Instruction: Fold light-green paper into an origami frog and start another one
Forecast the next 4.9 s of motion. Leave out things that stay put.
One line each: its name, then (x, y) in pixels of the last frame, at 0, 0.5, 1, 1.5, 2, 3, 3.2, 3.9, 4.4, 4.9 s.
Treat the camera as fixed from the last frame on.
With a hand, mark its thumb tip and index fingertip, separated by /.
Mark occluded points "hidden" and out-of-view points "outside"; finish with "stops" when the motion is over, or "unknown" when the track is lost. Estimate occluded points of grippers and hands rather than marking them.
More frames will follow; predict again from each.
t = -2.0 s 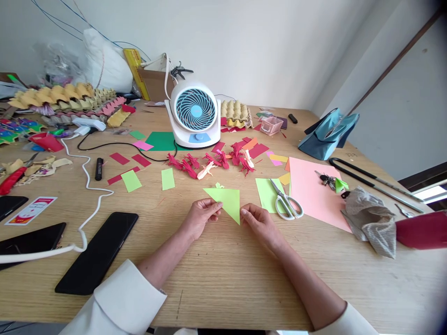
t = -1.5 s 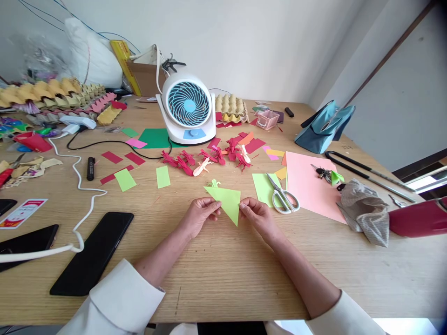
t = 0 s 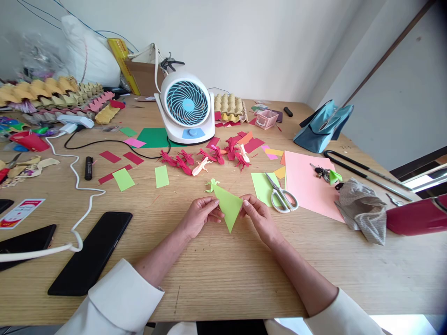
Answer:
light-green folded paper triangle: (229, 206) (229, 207) (221, 207) (221, 209) (226, 214) (229, 224) (231, 223) (228, 220) stops
left hand: (222, 201)/(224, 204) (223, 201)/(223, 206) (219, 197)/(219, 205) (219, 198)/(218, 198) (220, 206)/(223, 207) (225, 224)/(228, 221) (230, 227)/(231, 221) (227, 226)/(226, 226) (223, 217)/(223, 222) (222, 215)/(221, 220)
right hand: (243, 200)/(239, 207) (244, 200)/(241, 206) (233, 216)/(231, 212) (231, 223)/(229, 219) (230, 214)/(231, 202) (240, 219)/(235, 218) (240, 218)/(237, 221) (244, 217)/(243, 223) (238, 219)/(239, 221) (240, 217)/(243, 221)

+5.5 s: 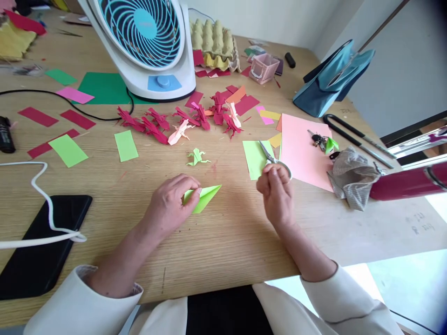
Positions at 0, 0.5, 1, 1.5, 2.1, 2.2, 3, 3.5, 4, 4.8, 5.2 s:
light-green folded paper triangle: (203, 197) (199, 221) stops
left hand: (197, 190)/(198, 195) (195, 212)/(196, 215) (195, 213)/(196, 218) (194, 214)/(194, 221) (189, 214)/(189, 221) (188, 213)/(189, 219) (188, 211)/(190, 217) stops
right hand: (270, 170)/(261, 176) (246, 177)/(242, 178) (211, 212)/(211, 210) (212, 213)/(214, 215) (211, 211)/(215, 215) (211, 210)/(215, 214) (213, 208)/(213, 212) (224, 207)/(221, 210) (222, 210)/(223, 212) (221, 207)/(222, 211) (221, 205)/(221, 210)

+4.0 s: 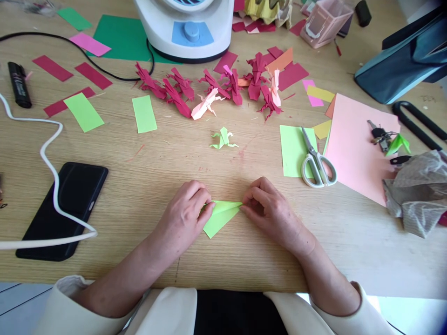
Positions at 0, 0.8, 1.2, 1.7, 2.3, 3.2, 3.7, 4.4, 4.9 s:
light-green folded paper triangle: (220, 216) (220, 215) (220, 215) (220, 215) (220, 214) (213, 214) (213, 213) (215, 209) (213, 209)
left hand: (211, 200)/(211, 208) (209, 200)/(209, 206) (208, 199)/(209, 206) (208, 199)/(210, 207) (208, 199)/(210, 206) (201, 225)/(214, 211) (203, 230)/(215, 211) (222, 232)/(221, 207) (230, 240)/(231, 205)
right hand: (247, 205)/(248, 208) (245, 202)/(246, 207) (246, 199)/(245, 205) (252, 200)/(248, 205) (251, 203)/(240, 203) (239, 213)/(224, 205) (239, 213)/(223, 205) (251, 207)/(237, 199) (258, 209)/(242, 205)

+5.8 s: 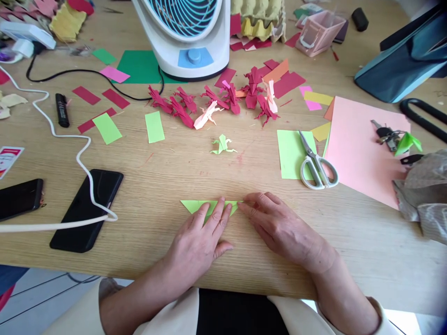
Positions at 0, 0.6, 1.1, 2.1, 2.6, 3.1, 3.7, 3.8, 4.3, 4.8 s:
left hand: (229, 241)/(232, 207) (231, 241)/(231, 207) (226, 236)/(230, 208) (227, 237)/(233, 210) (229, 239)/(234, 210) (228, 238)/(233, 208) (233, 241)/(235, 207) (233, 241)/(235, 207) (239, 248)/(234, 209) (236, 244)/(234, 207)
right hand: (255, 219)/(236, 215) (252, 219)/(237, 210) (252, 211)/(240, 205) (255, 214)/(235, 208) stops

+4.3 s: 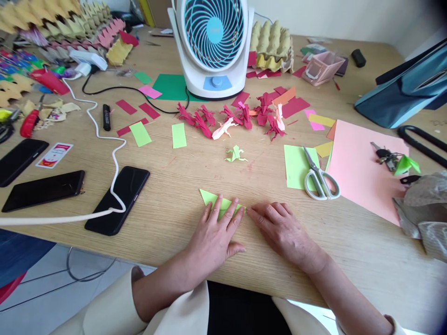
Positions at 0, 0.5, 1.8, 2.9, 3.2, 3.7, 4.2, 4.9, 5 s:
light-green folded paper triangle: (222, 207) (222, 206) (224, 209) (247, 196) (242, 192) (239, 185) (241, 184) stops
left hand: (246, 247)/(243, 211) (244, 244)/(243, 209) (218, 207)/(217, 197) (248, 198)/(239, 196) (244, 193)/(236, 194) (235, 185)/(227, 187) (237, 184)/(229, 185) (238, 190)/(232, 188) (238, 189)/(231, 187)
right hand: (259, 225)/(245, 211) (259, 225)/(245, 211) (261, 223)/(246, 211) (248, 184)/(248, 183) (245, 179)/(251, 182) (260, 171)/(261, 184) (243, 183)/(244, 179) (260, 172)/(259, 185) (264, 169)/(264, 182)

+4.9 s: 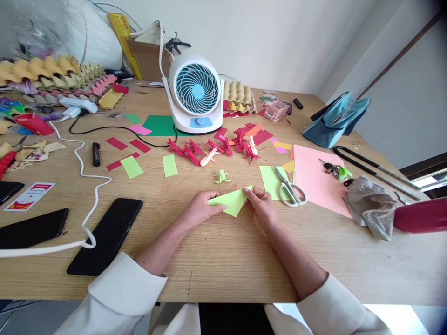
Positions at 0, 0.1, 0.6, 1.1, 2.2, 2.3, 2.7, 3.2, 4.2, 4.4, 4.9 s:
light-green folded paper triangle: (233, 200) (232, 200) (232, 192) (229, 205) (225, 198) (225, 199) (225, 204) (229, 203) (230, 201) (229, 202) (226, 210)
left hand: (229, 206)/(223, 206) (228, 205)/(222, 205) (228, 200)/(223, 200) (224, 201)/(222, 197) (225, 198)/(218, 195) (224, 197)/(213, 193) (228, 199)/(216, 196) (225, 194)/(229, 201) (226, 201)/(223, 203) stops
right hand: (244, 188)/(245, 200) (247, 186)/(248, 197) (229, 202)/(229, 202) (234, 198)/(238, 200) (228, 203)/(233, 202) (229, 202)/(234, 199) (233, 199)/(232, 188) (235, 201)/(234, 199) (227, 204)/(234, 204) (227, 204)/(234, 203) (232, 203)/(231, 202)

